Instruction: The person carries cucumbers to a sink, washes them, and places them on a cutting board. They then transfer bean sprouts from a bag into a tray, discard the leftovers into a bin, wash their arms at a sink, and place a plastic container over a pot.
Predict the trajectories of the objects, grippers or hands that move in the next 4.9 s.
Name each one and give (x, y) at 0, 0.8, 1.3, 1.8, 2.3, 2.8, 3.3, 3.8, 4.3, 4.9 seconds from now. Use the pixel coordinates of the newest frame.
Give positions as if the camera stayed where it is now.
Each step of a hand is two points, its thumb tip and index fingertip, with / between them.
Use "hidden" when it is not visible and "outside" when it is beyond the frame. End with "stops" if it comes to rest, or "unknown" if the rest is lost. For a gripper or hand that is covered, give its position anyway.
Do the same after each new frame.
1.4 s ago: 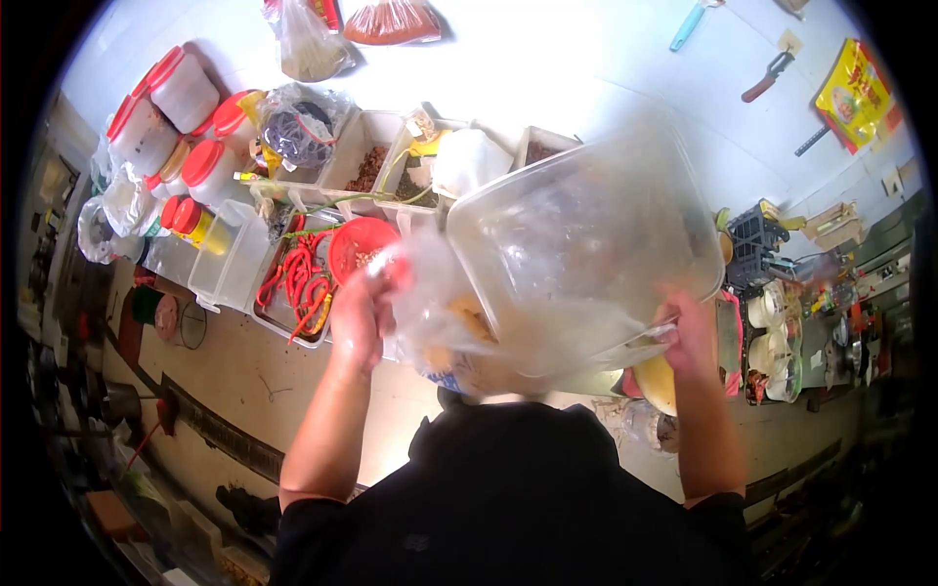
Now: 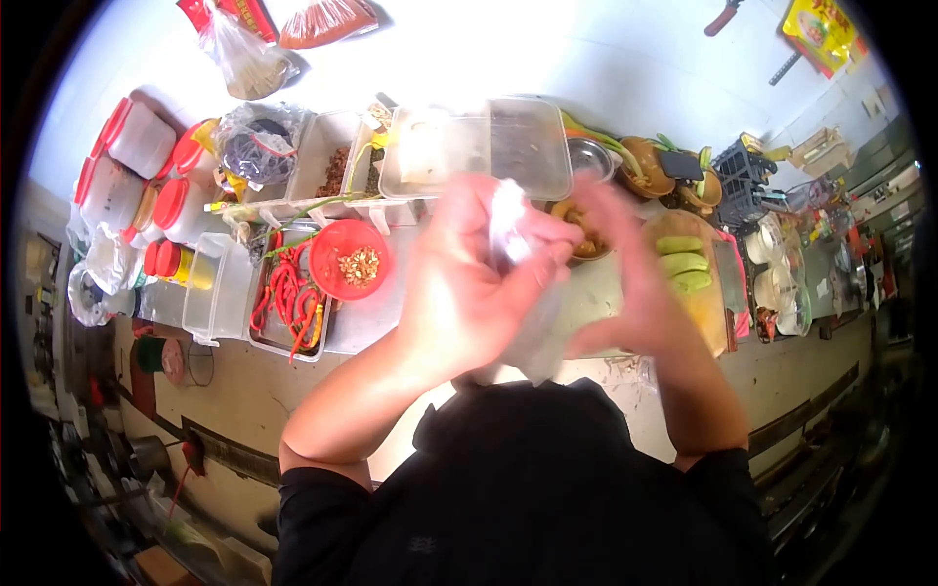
translucent plastic bag with blue print: (525, 300) (493, 320) (491, 313) (488, 320) (489, 321) (480, 338) (477, 335) (480, 325) (480, 336) (471, 335)
golden fried tofu squares: hidden (461, 309) (498, 328) (471, 317) (459, 324) (480, 350) (482, 345) (482, 331) (479, 348) (476, 353)
left hand: (560, 257)/(533, 210) (505, 376)/(520, 341) (451, 253)/(465, 245) (513, 314)/(508, 300) (498, 320)/(495, 296) (488, 308)/(499, 294) (483, 272)/(498, 278) (393, 247)/(399, 253) (517, 282)/(528, 281) (432, 269)/(419, 230)
right hand: (556, 314)/(568, 225) (583, 239)/(570, 244) (501, 292)/(496, 299) (515, 274)/(501, 265) (538, 258)/(517, 265) (517, 303)/(510, 299) (509, 301)/(508, 290) (583, 307)/(581, 327) (522, 335)/(503, 302) (497, 331)/(498, 334)

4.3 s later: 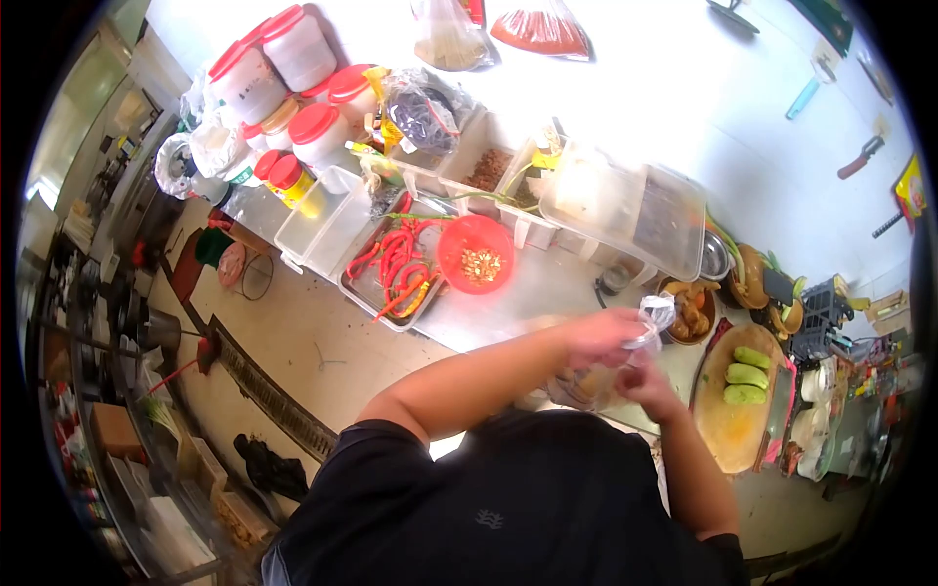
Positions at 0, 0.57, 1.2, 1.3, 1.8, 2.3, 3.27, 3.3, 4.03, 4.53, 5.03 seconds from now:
translucent plastic bag with blue print: (592, 372) (579, 369) (583, 375) (578, 373) (573, 366) (653, 451) outside outside outside (793, 581) hidden
golden fried tofu squares: (586, 382) (576, 386) (573, 384) (562, 379) (559, 370) hidden hidden hidden hidden (794, 579) hidden
left hand: (647, 339)/(653, 341) (579, 298)/(581, 260) (598, 344)/(604, 335) (601, 342)/(610, 334) (591, 342)/(593, 339) (654, 428)/(660, 419) (689, 508)/(687, 498) (695, 509)/(693, 499) (807, 514)/(806, 508) (836, 505)/(835, 500) unknown
right hand: (626, 385)/(618, 351) (604, 374)/(601, 377) (620, 334)/(624, 334) (618, 339)/(624, 338) (602, 363)/(609, 355) (676, 464)/(689, 453) outside outside outside outside unknown

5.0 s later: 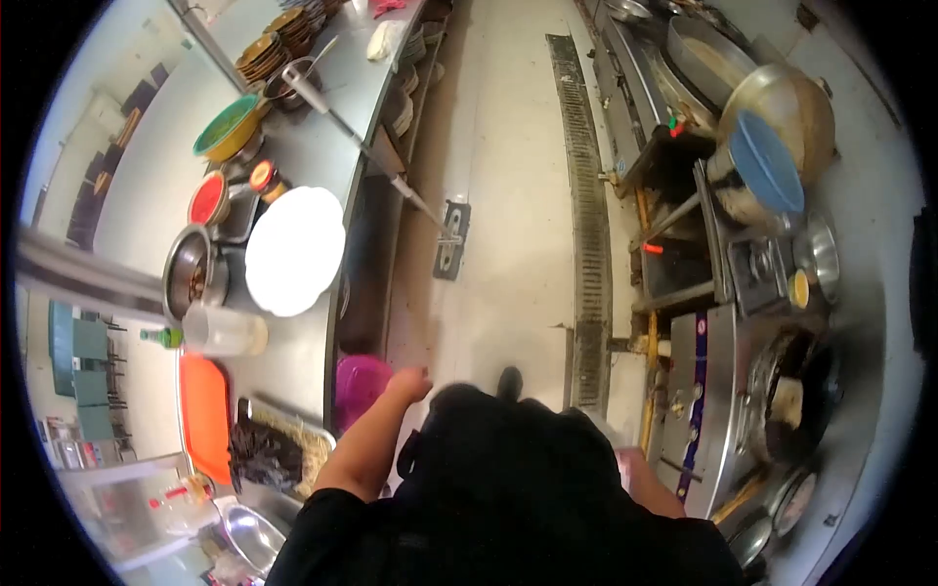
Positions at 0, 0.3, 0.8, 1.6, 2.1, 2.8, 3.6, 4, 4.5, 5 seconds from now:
translucent plastic bag with blue print: (607, 439) (624, 247) (613, 130) (574, 34) outside hidden hidden outside outside outside
golden fried tofu squares: (614, 393) (619, 240) hidden hidden outside hidden hidden outside outside hidden
left hand: (428, 382)/(423, 376) (420, 261)/(412, 263) (472, 36)/(468, 41) outside outside outside outside outside outside outside
right hand: (613, 453)/(613, 456) (631, 255)/(633, 261) (607, 123)/(610, 132) (578, 27)/(577, 31) outside outside outside outside outside outside

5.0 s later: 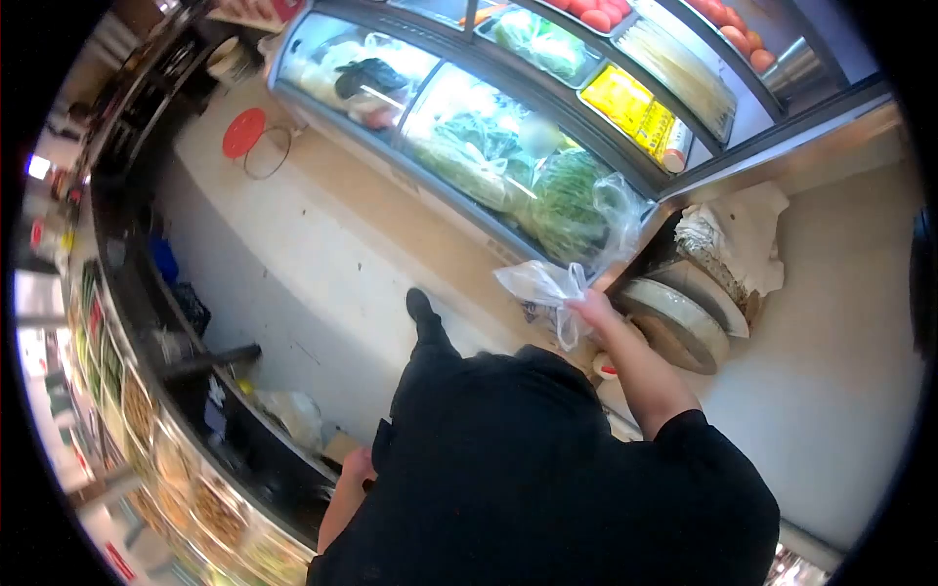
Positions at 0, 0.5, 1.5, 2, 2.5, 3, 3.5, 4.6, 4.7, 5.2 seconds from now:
translucent plastic bag with blue print: (544, 296) (551, 266) (488, 227) (395, 152) (511, 142) (507, 131) stops
golden fried tofu squares: hidden hidden (480, 201) (483, 156) (486, 104) hidden hidden hidden hidden hidden
sliding glass cooler lid: (472, 139) (472, 139) (448, 123) (363, 72) (364, 57) (364, 57) (371, 75) (421, 102) stops
clear bag of thin green stalks: (577, 208) (577, 208) (577, 208) (577, 208) (577, 208) (577, 208) (577, 208) (581, 204) (577, 200) (562, 169)
left hand: (377, 463)/(372, 462) (287, 217)/(284, 217) (293, 271)/(288, 275) (304, 331)/(302, 336) (310, 302)/(309, 307) (321, 306)/(318, 311) (328, 326)/(326, 331) (311, 254)/(308, 258) (322, 240)/(318, 243) (337, 249)/(332, 252)
right hand: (567, 303)/(575, 299) (582, 239)/(592, 241) (510, 171)/(508, 175) (401, 129)/(401, 131) (501, 71)/(503, 72) (480, 173)/(487, 170) (424, 109)/(420, 106) (603, 212)/(630, 215) (602, 197)/(622, 214) (540, 139)/(542, 145)

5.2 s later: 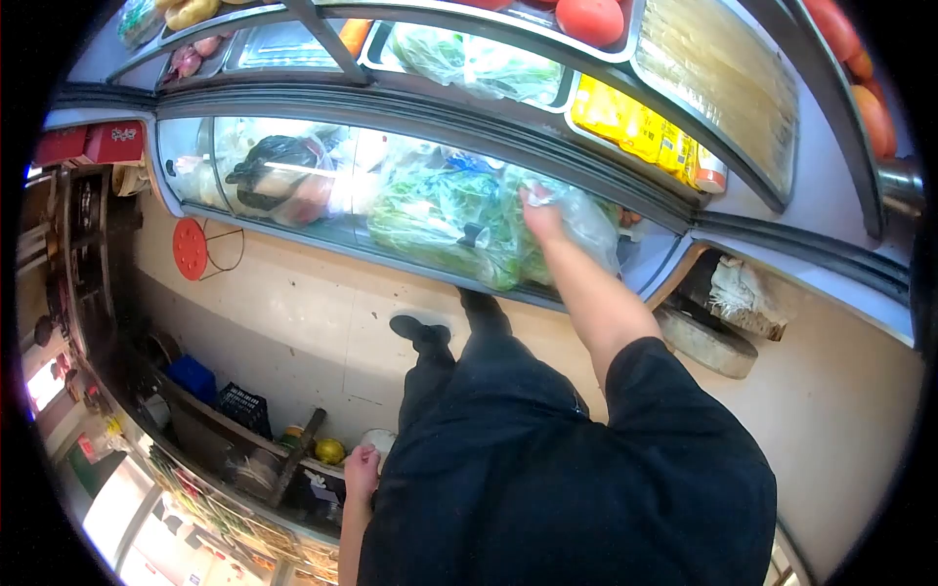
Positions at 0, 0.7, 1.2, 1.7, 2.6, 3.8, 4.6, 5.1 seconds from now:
sliding glass cooler lid: (347, 186) (347, 186) (347, 186) (347, 186) (392, 193) (483, 216) (483, 216) hidden
left hand: (376, 453)/(371, 448) (376, 442)/(371, 437) (372, 451)/(369, 448) (377, 449)/(373, 444) (369, 452)/(365, 447) (412, 476)/(409, 473) (600, 496)/(600, 491) (656, 467)/(659, 461)
right hand: (524, 192)/(528, 190) (531, 294)/(544, 259) (542, 190)/(560, 179) (496, 278)/(495, 242) (507, 276)/(513, 268) (600, 314)/(601, 306) (474, 385)/(470, 376) (532, 531)/(528, 526)

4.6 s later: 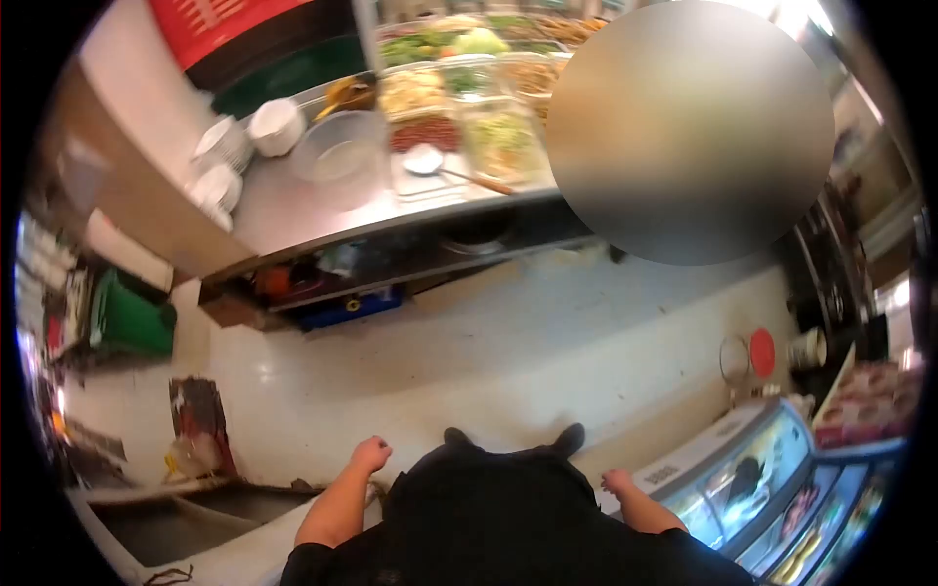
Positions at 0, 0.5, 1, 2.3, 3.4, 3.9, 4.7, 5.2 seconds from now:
left hand: (389, 450)/(385, 446) (309, 472)/(309, 476) (243, 458)/(250, 462) (115, 424)/(119, 428) (85, 444)/(87, 448) (75, 433)/(77, 435) (58, 412)/(60, 414) (66, 423)/(68, 425)
right hand: (598, 479)/(601, 480) (412, 319)/(421, 323) (225, 317)/(230, 316) (91, 344)/(94, 343) (83, 369)/(84, 366) (64, 378)/(66, 377) (64, 374)/(65, 373) (53, 377)/(54, 377)

